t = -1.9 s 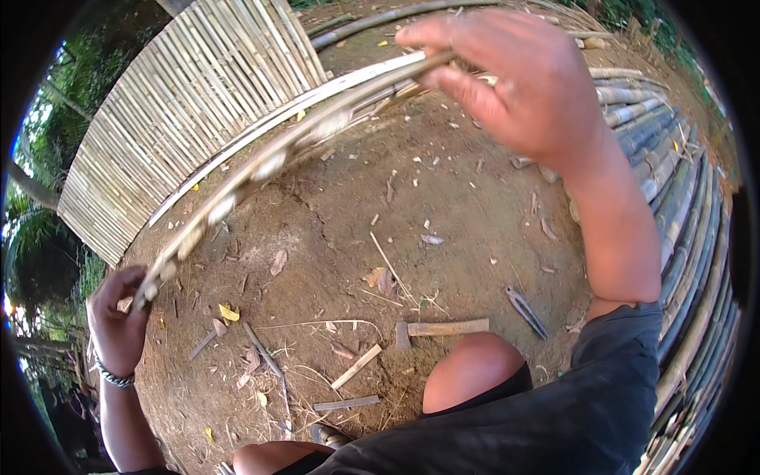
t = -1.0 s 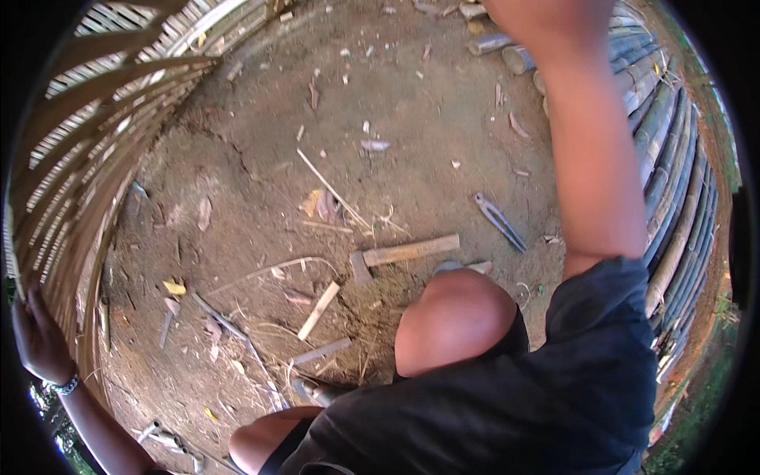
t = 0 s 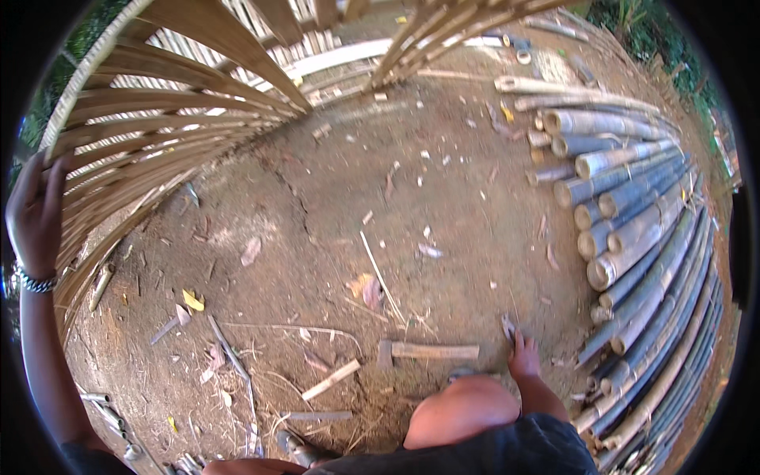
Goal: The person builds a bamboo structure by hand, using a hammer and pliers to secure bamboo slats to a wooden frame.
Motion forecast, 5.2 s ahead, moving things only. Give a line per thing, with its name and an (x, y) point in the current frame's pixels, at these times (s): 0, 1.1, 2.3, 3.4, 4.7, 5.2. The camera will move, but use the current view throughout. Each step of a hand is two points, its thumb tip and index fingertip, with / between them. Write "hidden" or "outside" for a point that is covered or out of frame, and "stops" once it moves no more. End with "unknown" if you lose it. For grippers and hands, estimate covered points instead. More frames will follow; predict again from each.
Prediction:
open bamboo slat panel: (243, 71) (255, 86) (279, 97) (271, 102) (270, 95) (275, 94)
long metal pliers: (511, 332) (498, 210) (559, 161) (539, 122) stops
left hand: (47, 168)/(42, 156) (92, 221)/(78, 209) (106, 239)/(92, 227) (102, 235)/(88, 224) stops
right hand: (512, 353)/(520, 330) (496, 256)/(478, 211) (546, 223)/(528, 161) (530, 204)/(530, 179) (525, 194)/(534, 164) (524, 200)/(534, 168)

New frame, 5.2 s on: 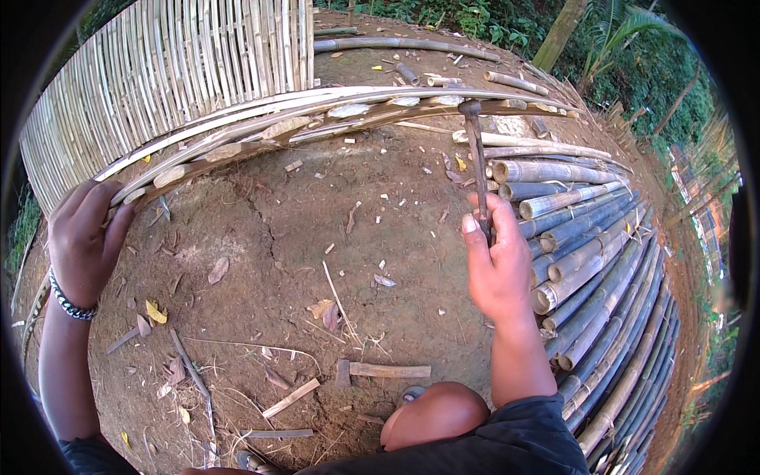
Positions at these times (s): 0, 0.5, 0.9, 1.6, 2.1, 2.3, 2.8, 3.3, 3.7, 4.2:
open bamboo slat panel: (297, 128) (296, 131) (299, 133) (295, 128) (295, 128) (296, 131) (292, 129) (295, 133) (283, 118) (275, 112)
long metal pliers: (479, 169) (476, 178) (472, 170) (476, 170) (477, 170) (475, 174) (479, 161) (483, 174) (443, 200) (443, 233)
left hand: (120, 204)/(112, 191) (120, 205)/(112, 191) (116, 210)/(112, 193) (117, 204)/(110, 186) (117, 200)/(111, 182) (115, 202)/(111, 184) (114, 203)/(109, 187) (117, 218)/(112, 201) (107, 193)/(104, 178) (104, 183)/(99, 170)
right hand: (469, 225)/(477, 203) (463, 234)/(472, 213) (452, 213)/(461, 197) (460, 224)/(463, 207) (456, 226)/(465, 213) (454, 227)/(467, 216) (463, 200)/(474, 190) (491, 226)/(479, 218) (431, 247)/(437, 234) (446, 267)/(459, 247)

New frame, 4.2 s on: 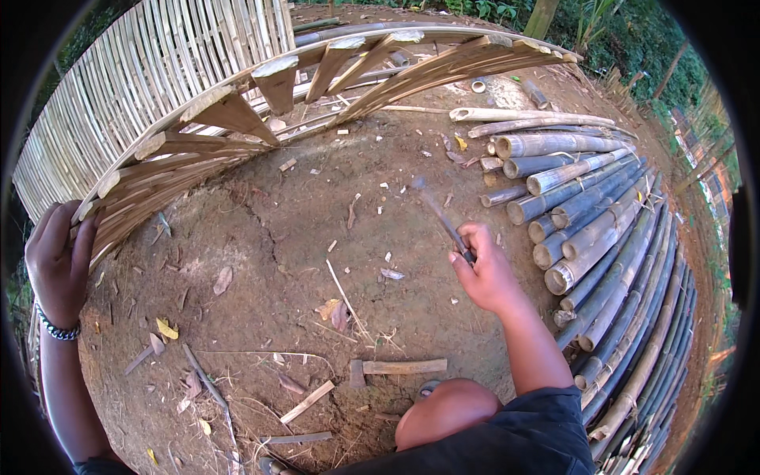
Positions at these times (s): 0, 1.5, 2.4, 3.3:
open bamboo slat panel: (243, 115) (257, 97) stops
long metal pliers: (444, 221) (356, 153) (356, 153) (341, 148)
right hand: (451, 258)/(462, 234) (359, 164)/(358, 145) (350, 154)/(353, 147) (332, 147)/(337, 144)

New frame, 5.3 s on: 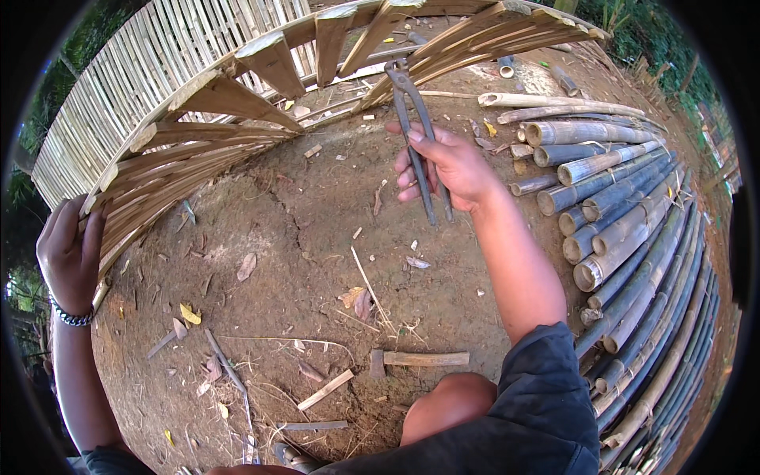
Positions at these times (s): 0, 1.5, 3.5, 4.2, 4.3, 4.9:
open bamboo slat panel: (252, 104) (254, 108) hidden (263, 49) stops
long metal pliers: (416, 137) (427, 132) hidden hidden hidden (464, 309)
wooden-handled hammer: (419, 360) (419, 360) (408, 299) (422, 69) (395, 22) (356, 86)
right hand: (414, 133)/(392, 129) (421, 132)/(405, 126) (435, 318)/(435, 299) (360, 61)/(365, 74) (352, 61)/(357, 73) (294, 70)/(270, 90)

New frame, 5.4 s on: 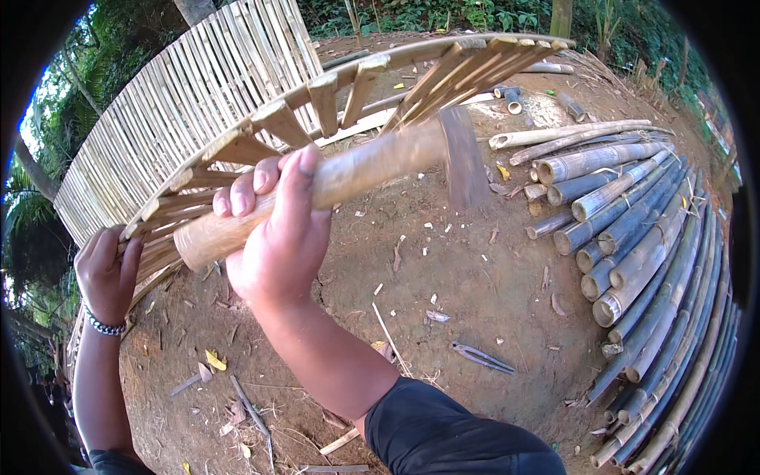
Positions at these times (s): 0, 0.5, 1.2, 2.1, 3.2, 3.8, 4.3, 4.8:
open bamboo slat panel: (285, 131) (294, 150) (330, 172) (358, 186) (361, 187) (359, 175) (360, 181) (338, 179)
wooden-handled hammer: (350, 173) (360, 256) (406, 262) (475, 301) (437, 256) (431, 259) (456, 263) (465, 290)
left hand: (132, 237)/(121, 231) (138, 256)/(128, 251) (199, 276)/(190, 263) (236, 293)/(231, 274) (231, 299)/(228, 280) (223, 291)/(221, 273) (229, 299)/(230, 281) (204, 287)/(203, 273)
right hand: (318, 162)/(283, 180) (330, 195)/(288, 211) (393, 222)/(360, 220) (446, 240)/(417, 231) (402, 222)/(389, 219) (376, 225)/(363, 224) (440, 267)/(435, 252) (453, 296)/(448, 286)

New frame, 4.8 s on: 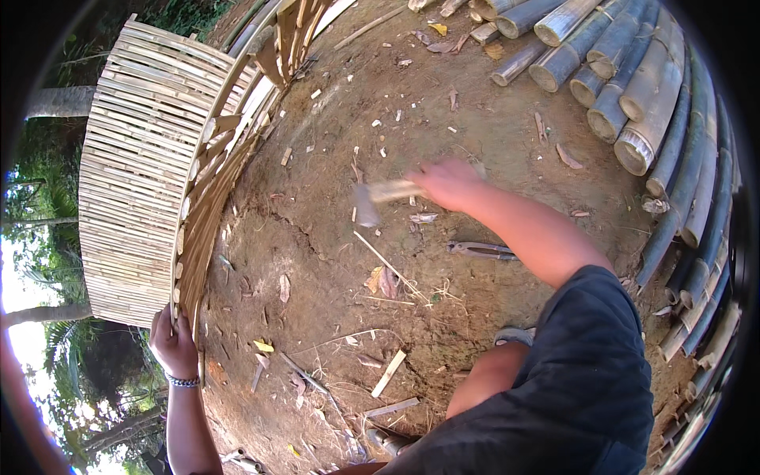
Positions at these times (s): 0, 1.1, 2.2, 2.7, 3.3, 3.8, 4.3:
open bamboo slat panel: (232, 148) (199, 182) (208, 210) (212, 207) (219, 214) (213, 205) (265, 218)
long metal pliers: (483, 251) (387, 244) (277, 193) (287, 190) (314, 185) (308, 166) hidden
wooden-handled hammer: (410, 188) (446, 223) stops
left hand: (177, 315)/(170, 305) (161, 364)/(153, 355) (181, 382)/(173, 372) (183, 380)/(174, 368) (193, 381)/(182, 369) (189, 375)/(182, 363) (210, 395)/(195, 378)
right hand: (428, 190)/(418, 181) (386, 254)/(386, 237) (284, 198)/(276, 175) (287, 190)/(288, 191) (312, 180)/(297, 177) (306, 155)/(287, 163) (330, 173)/(354, 169)

